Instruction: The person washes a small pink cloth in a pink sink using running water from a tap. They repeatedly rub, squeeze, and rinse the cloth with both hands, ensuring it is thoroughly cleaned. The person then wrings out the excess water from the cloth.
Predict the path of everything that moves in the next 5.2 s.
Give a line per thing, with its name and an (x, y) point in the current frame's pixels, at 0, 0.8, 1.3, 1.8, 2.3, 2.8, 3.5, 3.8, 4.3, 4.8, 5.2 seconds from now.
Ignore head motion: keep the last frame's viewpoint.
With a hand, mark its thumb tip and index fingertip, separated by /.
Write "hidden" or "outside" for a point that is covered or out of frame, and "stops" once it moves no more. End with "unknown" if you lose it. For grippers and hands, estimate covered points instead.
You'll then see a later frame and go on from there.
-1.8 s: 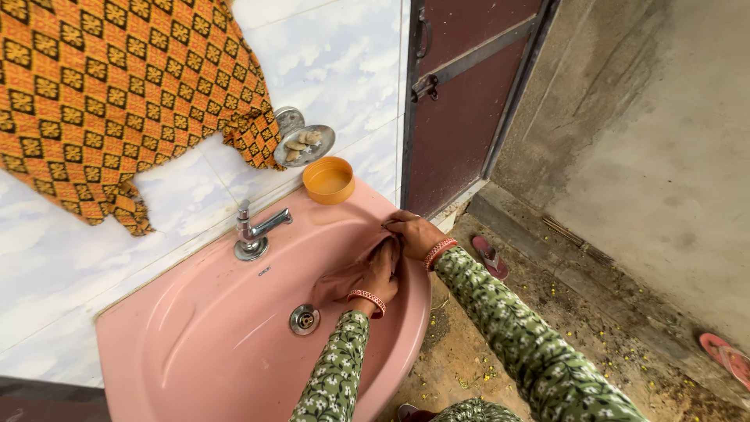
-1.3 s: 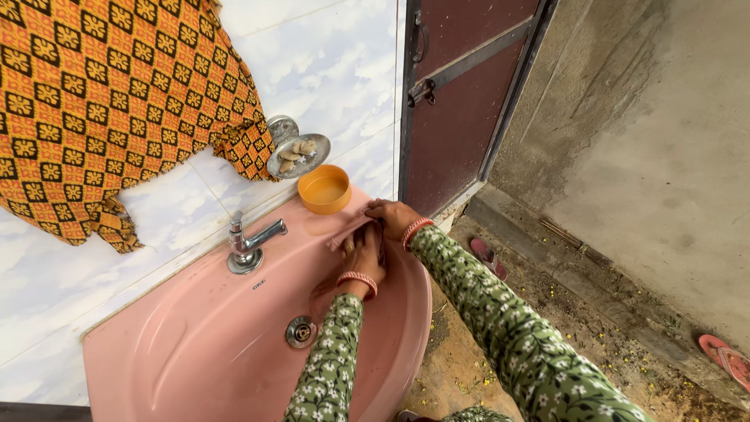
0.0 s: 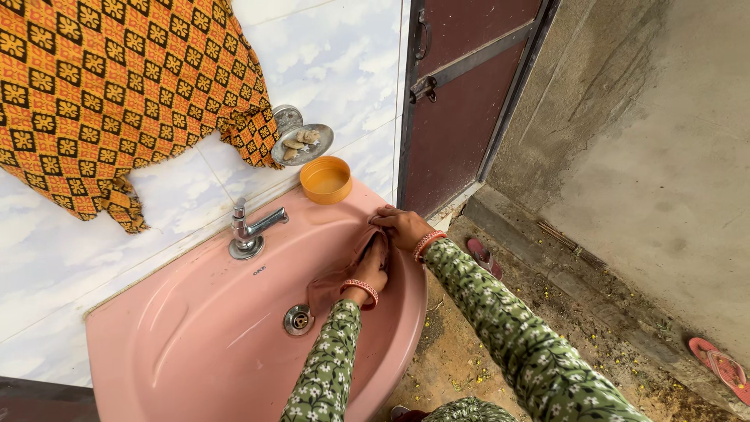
small pink cloth: (348, 270) (346, 283) (354, 295) (354, 295) (344, 308) (307, 339) (280, 351) (271, 346) (257, 342) (258, 347) (257, 337)
left hand: (379, 270)/(378, 230) (384, 282)/(387, 247) (431, 310)/(399, 257) (432, 305)/(398, 256) (402, 315)/(392, 290) (351, 364)/(359, 355) (321, 381)/(330, 375) (311, 389)/(318, 373) (291, 383)/(279, 343) (275, 401)/(261, 353) (263, 354)/(265, 330)
right hand: (388, 227)/(371, 219) (397, 242)/(384, 232) (413, 257)/(401, 248) (409, 254)/(399, 244) (409, 284)/(393, 279) (362, 343)/(373, 337) (334, 368)/(347, 361) (324, 370)/(330, 355) (299, 375)/(266, 335) (292, 378)/(268, 345) (295, 355)/(279, 329)

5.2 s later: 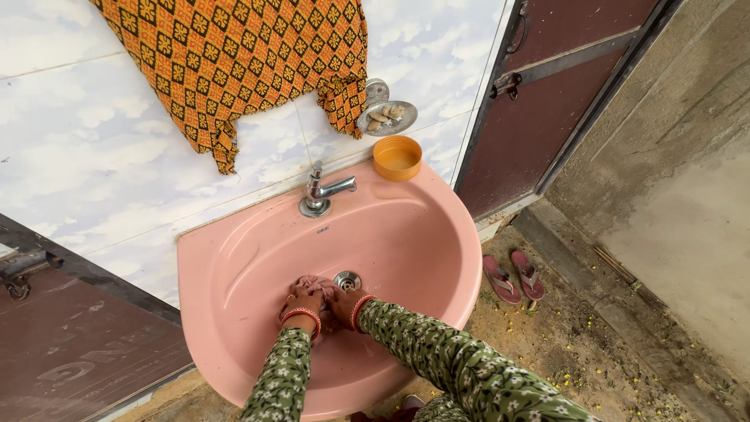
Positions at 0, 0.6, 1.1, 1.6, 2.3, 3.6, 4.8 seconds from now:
small pink cloth: (312, 297) (321, 298) (343, 351) (345, 342) (330, 285) (343, 305) (363, 287)
left hand: (315, 313)/(319, 292) (325, 309)/(328, 296) (350, 359)/(340, 334) (339, 331)/(337, 316) (337, 302)/(336, 290) (345, 321)/(338, 305) (376, 299)/(368, 274)
right hand: (343, 321)/(332, 295) (355, 323)/(340, 303) (377, 340)/(372, 332) (371, 333)/(365, 324) (347, 316)/(340, 302) (364, 313)/(357, 294) (380, 282)/(376, 273)

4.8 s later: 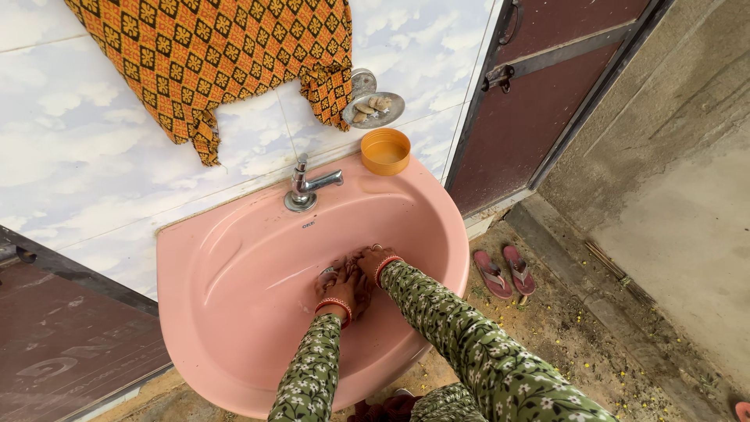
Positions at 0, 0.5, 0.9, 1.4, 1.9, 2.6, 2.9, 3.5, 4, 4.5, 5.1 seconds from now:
small pink cloth: (350, 279) (349, 288) (350, 290) (346, 277) (338, 266) (339, 273) (337, 284) (335, 319) (326, 291) (331, 277) (328, 277)
left hand: (363, 291)/(356, 266) (353, 308)/(357, 281) (351, 301)/(350, 287) (353, 300)/(344, 275) (345, 289)/(337, 262) (346, 296)/(339, 271) (341, 296)/(335, 284) (342, 313)/(336, 294) (344, 307)/(337, 283) (342, 300)/(335, 267) (336, 299)/(331, 271)
right hand: (367, 274)/(362, 265) (361, 298)/(372, 285) (355, 308)/(352, 283) (363, 301)/(348, 265) (358, 299)/(342, 255) (362, 302)/(339, 272) (353, 309)/(339, 288) (355, 319)/(326, 297) (354, 308)/(350, 292) (359, 303)/(346, 269) (348, 308)/(338, 266)

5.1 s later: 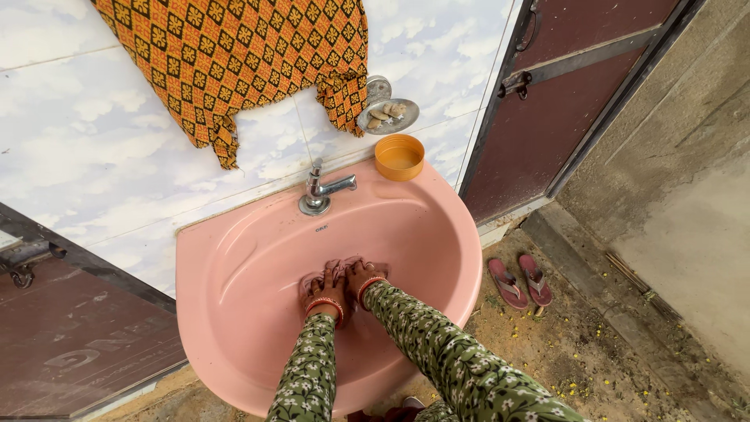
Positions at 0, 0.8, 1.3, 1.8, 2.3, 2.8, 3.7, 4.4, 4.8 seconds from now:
small pink cloth: (340, 279) (301, 310) (301, 294) (309, 282) (314, 289) (336, 323) (306, 299) (305, 285) (314, 299)
left hand: (347, 301)/(343, 273) (332, 313)/(320, 294) (327, 300)/(315, 285) (326, 316)/(317, 276) (329, 324)/(328, 284) (331, 321)/(330, 296) (320, 318)/(328, 287) (322, 301)/(322, 281) (323, 306)/(323, 292)
right hand: (359, 310)/(350, 268) (329, 326)/(321, 309) (336, 305)/(321, 284) (342, 307)/(327, 271) (338, 312)/(336, 297) (351, 323)/(343, 308) (342, 317)/(344, 298) (337, 299)/(338, 288) (338, 313)/(335, 289)

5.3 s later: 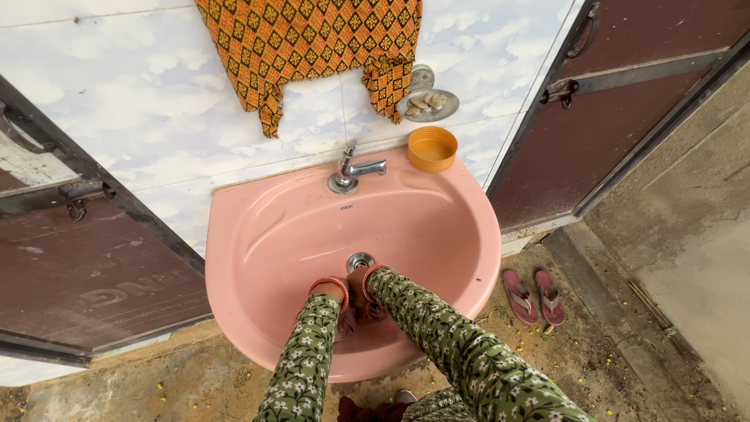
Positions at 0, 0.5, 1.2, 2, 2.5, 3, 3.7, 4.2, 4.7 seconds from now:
small pink cloth: (354, 313) (348, 309) (331, 265) (331, 268) (332, 265) (329, 268) (348, 294) (356, 273) (362, 257)
left hand: (340, 293)/(340, 286) (341, 291)/(339, 291) (348, 293)/(347, 263) (340, 284)/(351, 268) (347, 301)/(347, 268) (350, 295)/(349, 268) (345, 299)/(344, 283) (363, 299)/(366, 263) (370, 287)/(361, 252)
right hand: (364, 320)/(366, 302) (361, 318)/(365, 297) (354, 285)/(355, 270) (352, 283)/(361, 272) (350, 291)/(361, 270) (352, 287)/(355, 264) (361, 308)/(353, 289) (372, 281)/(377, 263) (370, 272)/(376, 250)

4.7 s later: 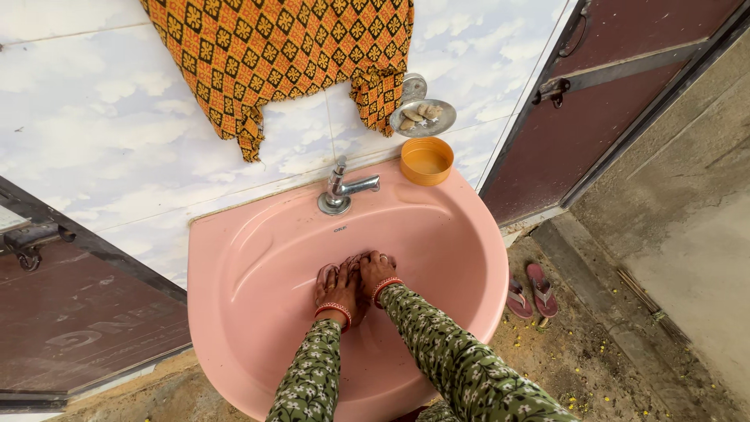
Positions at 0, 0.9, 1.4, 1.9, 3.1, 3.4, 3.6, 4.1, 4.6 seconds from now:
small pink cloth: (355, 272) (311, 289) (333, 279) (342, 311) (356, 314) (348, 282) (347, 275) (348, 276) (352, 313)
left hand: (367, 305)/(354, 268) (323, 294)/(311, 281) (346, 315)/(334, 273) (347, 325)/(353, 290) (352, 316)/(354, 295) (350, 300)/(352, 292) (351, 297)/(351, 289) (348, 300)/(349, 288) (346, 319)/(353, 287)
right hand: (364, 287)/(369, 264) (327, 318)/(313, 287) (352, 301)/(350, 276) (363, 304)/(363, 289) (371, 308)/(371, 292) (369, 297)/(370, 279) (366, 297)/(371, 274) (366, 292)/(368, 268) (371, 306)/(372, 287)

